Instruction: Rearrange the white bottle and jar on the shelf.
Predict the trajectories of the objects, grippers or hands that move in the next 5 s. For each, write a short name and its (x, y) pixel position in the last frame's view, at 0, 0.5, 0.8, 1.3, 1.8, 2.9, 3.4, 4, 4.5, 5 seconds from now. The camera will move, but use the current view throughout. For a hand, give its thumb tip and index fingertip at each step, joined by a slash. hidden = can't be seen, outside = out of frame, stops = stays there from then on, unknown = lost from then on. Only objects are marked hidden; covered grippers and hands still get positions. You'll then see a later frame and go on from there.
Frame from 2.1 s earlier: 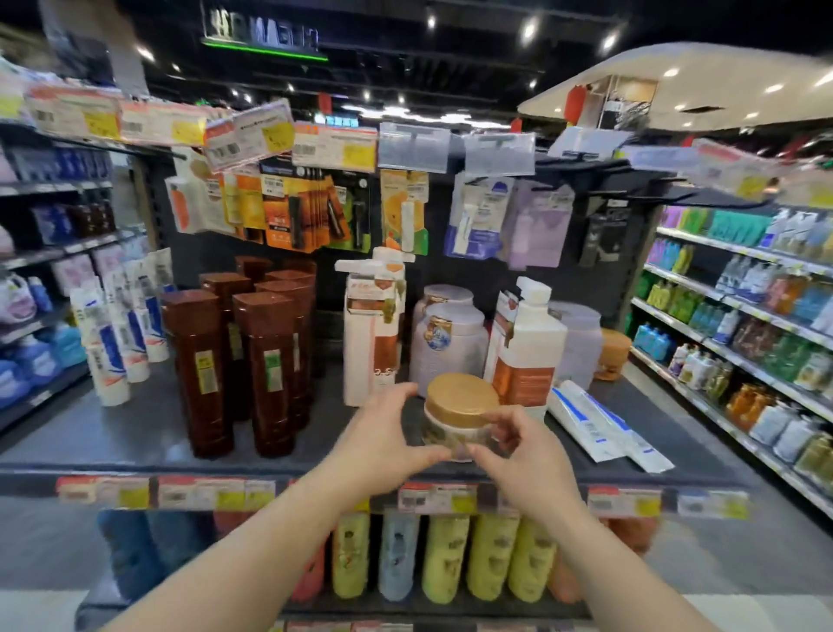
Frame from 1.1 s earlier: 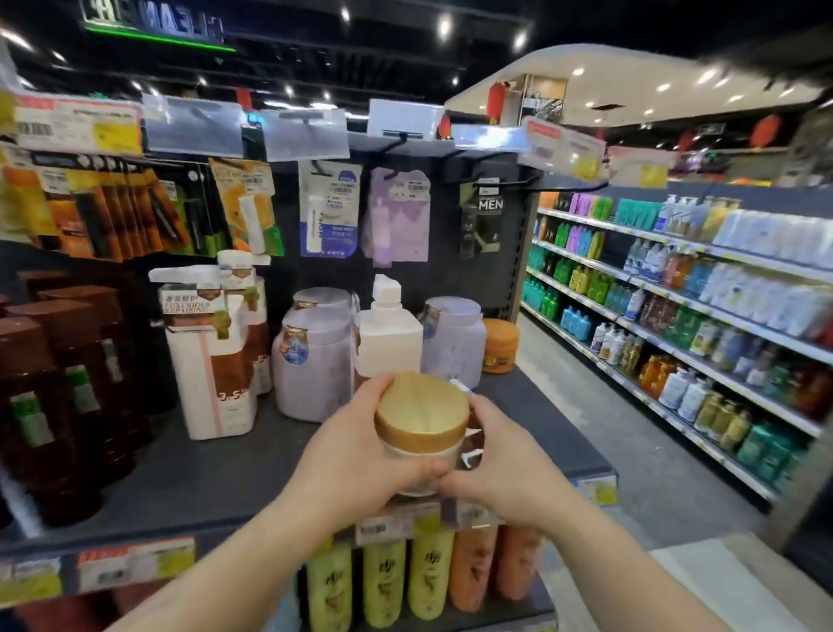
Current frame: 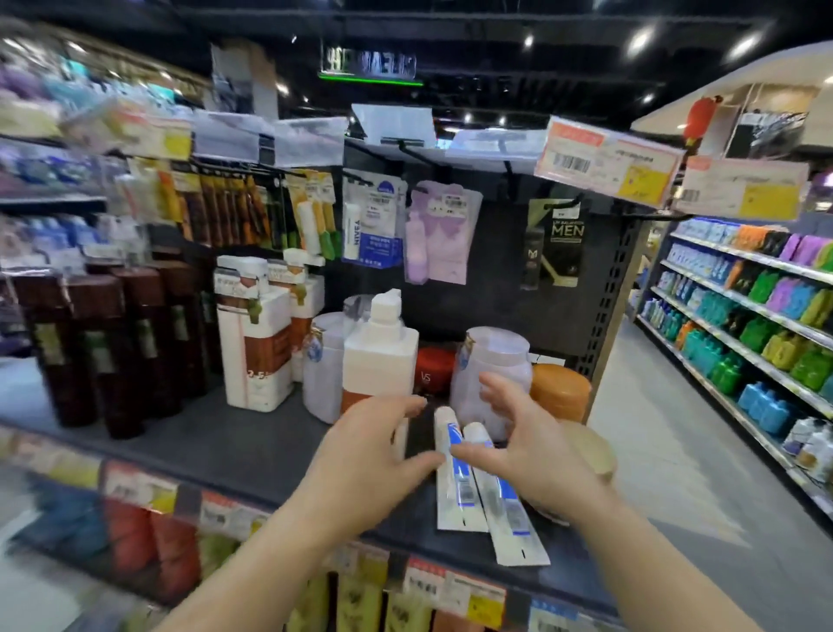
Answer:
white pump bottle with brown label: (379, 371) (380, 393) (298, 378) (202, 371) (200, 377) (205, 365) stops
large lavender jar: (491, 379) (491, 379) (491, 379) (491, 379) (491, 379) (491, 379) (491, 379) (493, 382) (491, 355) (306, 408)
left hand: (446, 449)/(432, 391) (374, 449)/(367, 395) (293, 439)/(295, 392) (189, 422)/(195, 367) (186, 438)/(185, 375) (205, 422)/(185, 382) (254, 421)/(224, 370) (491, 394)/(451, 334) (498, 376)/(464, 321) (313, 428)/(277, 369)
right hand: (450, 448)/(478, 366) (354, 448)/(389, 390) (263, 437)/(312, 371) (158, 421)/(219, 365) (193, 428)/(229, 388) (190, 412)/(247, 368) (258, 412)/(302, 365) (484, 359)/(531, 320) (467, 328)/(520, 291) (264, 385)/(332, 333)

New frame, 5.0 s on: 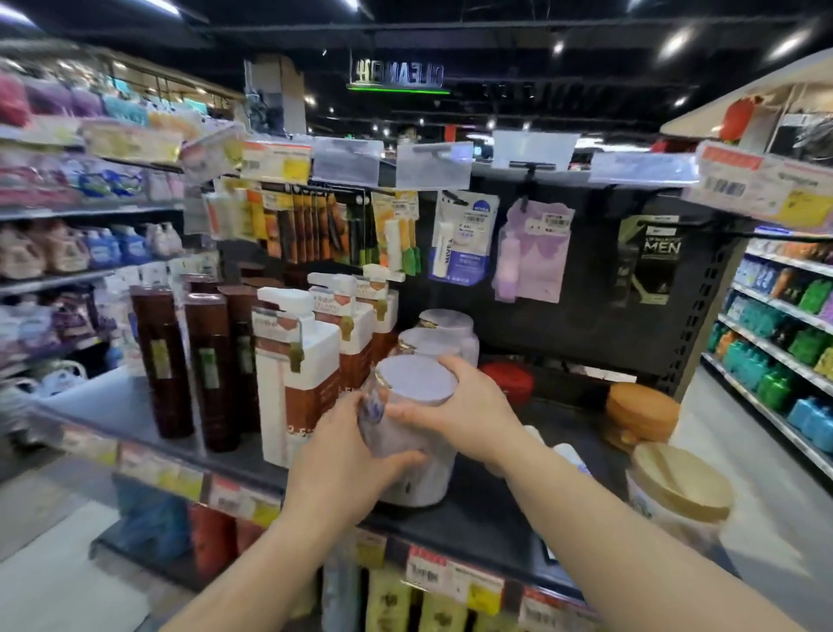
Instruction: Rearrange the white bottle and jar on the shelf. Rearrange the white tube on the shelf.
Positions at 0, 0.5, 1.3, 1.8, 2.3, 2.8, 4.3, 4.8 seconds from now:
large lavender jar: (410, 429) (398, 428) stops
white tube with blue label: (534, 439) (534, 439) (534, 439) (549, 498) (530, 517) (547, 511) (467, 438) (377, 389)
white tube with blue label: (571, 461) (571, 461) (571, 461) (571, 461) (571, 461) (571, 461) (511, 506) (537, 410)
left hand: (427, 451)/(381, 389) (410, 450)/(358, 388) (546, 470)/(534, 411) (527, 486)/(576, 476) (510, 507)/(546, 483) (529, 501)/(543, 473) (483, 463)/(480, 423) (399, 420)/(387, 378)
right hand: (383, 407)/(429, 352) (376, 424)/(422, 354) (560, 414)/(567, 377) (605, 456)/(586, 425) (593, 452)/(567, 428) (601, 442)/(578, 419) (535, 504)/(529, 460) (491, 442)/(496, 426)

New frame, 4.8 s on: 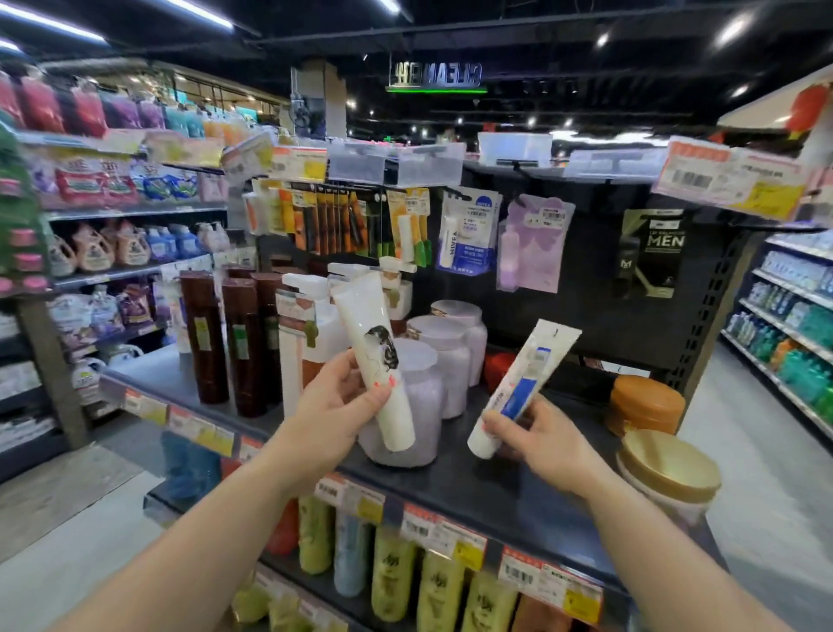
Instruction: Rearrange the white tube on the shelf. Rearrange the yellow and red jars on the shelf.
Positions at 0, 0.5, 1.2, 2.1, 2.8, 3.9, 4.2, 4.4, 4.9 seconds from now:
white tube with blue label: (376, 360) outside (23, 300) (150, 320) (167, 325) (162, 324) (145, 318) stops
white tube with blue label: (523, 387) (79, 407) (117, 310) (175, 328) (177, 329) (166, 327) stops
left hand: (391, 384)/(385, 351) (7, 419)/(11, 388) (40, 319)/(49, 300) (133, 364)/(141, 338) (146, 363)/(165, 344) (137, 348)/(165, 326) (120, 349)/(139, 322) (94, 362)/(110, 333) (150, 434)/(191, 403)
right hand: (481, 415)/(488, 402) (58, 439)/(83, 435) (114, 346)/(123, 326) (165, 363)/(181, 342) (160, 364)/(184, 346) (150, 358)/(192, 335) (132, 361)/(191, 342) (108, 378)/(165, 354) (191, 446)/(242, 422)

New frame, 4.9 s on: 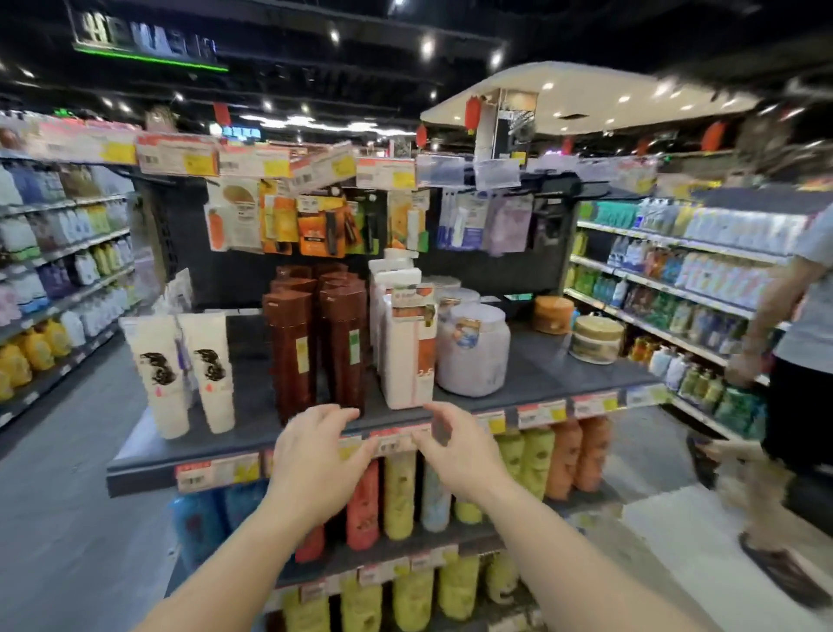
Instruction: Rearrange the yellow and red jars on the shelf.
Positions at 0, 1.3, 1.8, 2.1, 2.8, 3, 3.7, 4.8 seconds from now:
white Pantene jar with gold lid: (596, 340) (596, 340) (596, 340) (596, 340) (595, 349) (575, 354) (577, 354) (578, 345)
orange jar: (552, 314) (562, 306) (541, 317) (540, 338) (535, 358) (532, 360) (542, 360) (541, 361)
left hand: (378, 435)/(358, 408) (568, 316)/(541, 291) (547, 323)/(518, 298) (557, 333)/(523, 295) (555, 357)/(534, 321) (553, 359)/(534, 326) (574, 350)/(553, 315) (564, 345)/(544, 317)
right hand: (414, 426)/(424, 396) (560, 300)/(559, 286) (537, 318)/(530, 301) (538, 335)/(512, 320) (599, 351)/(558, 320) (579, 355)/(543, 321) (590, 355)/(547, 324) (565, 324)/(582, 332)

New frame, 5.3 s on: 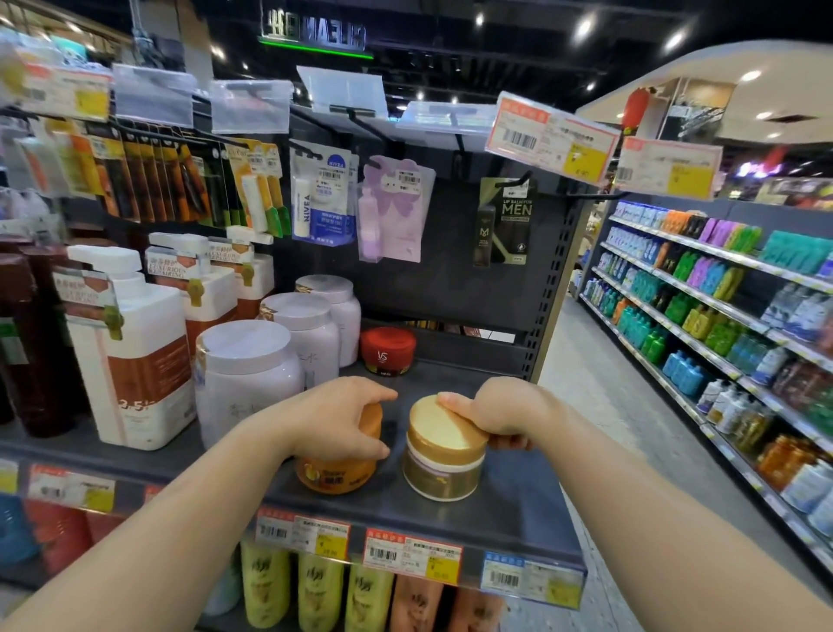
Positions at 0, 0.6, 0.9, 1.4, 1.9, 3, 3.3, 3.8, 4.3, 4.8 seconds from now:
white Pantene jar with gold lid: (445, 448) (420, 456) (418, 456) (419, 449) (425, 454) (434, 449) (433, 452) (429, 455) stops
red VS jar: (387, 351) (387, 351) (387, 351) (387, 351) (387, 351) (408, 367) (448, 392) (517, 469) (522, 485) (524, 476)
left hand: (393, 446)/(405, 382) (389, 448)/(400, 367) (394, 450)/(399, 370) (405, 442)/(406, 374) (414, 445)/(405, 380) (429, 445)/(424, 389) (430, 442)/(423, 388) (439, 446)/(423, 394) (439, 458)/(424, 392) (433, 402)/(423, 363)
right hand: (437, 390)/(493, 439) (443, 464)/(399, 384) (399, 479)/(394, 386) (405, 476)/(394, 383) (432, 480)/(395, 385) (407, 395)/(396, 360) (447, 421)/(436, 381) (509, 507)/(511, 462) (510, 511)/(524, 429) (469, 450)/(486, 386)

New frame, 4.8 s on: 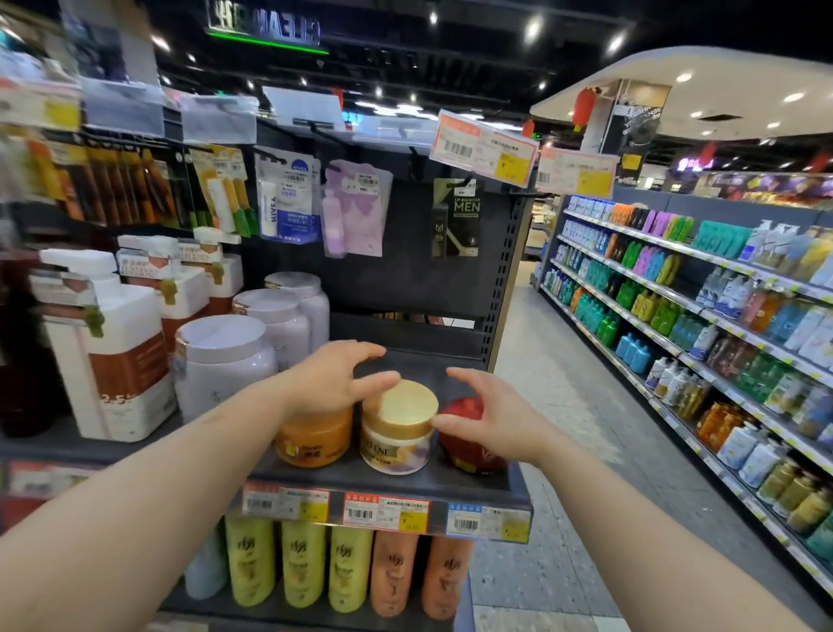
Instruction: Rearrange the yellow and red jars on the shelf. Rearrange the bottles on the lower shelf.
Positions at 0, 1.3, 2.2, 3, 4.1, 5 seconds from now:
left hand: (398, 377)/(388, 345) (337, 427)/(349, 375) outside/(204, 600) outside/(50, 584) (340, 611)/(323, 562) (348, 590)/(335, 584)
right hand: (431, 416)/(445, 363) (400, 448)/(418, 392) outside/(337, 577) outside/(158, 619) (375, 615)/(400, 582) (375, 597)/(403, 592)

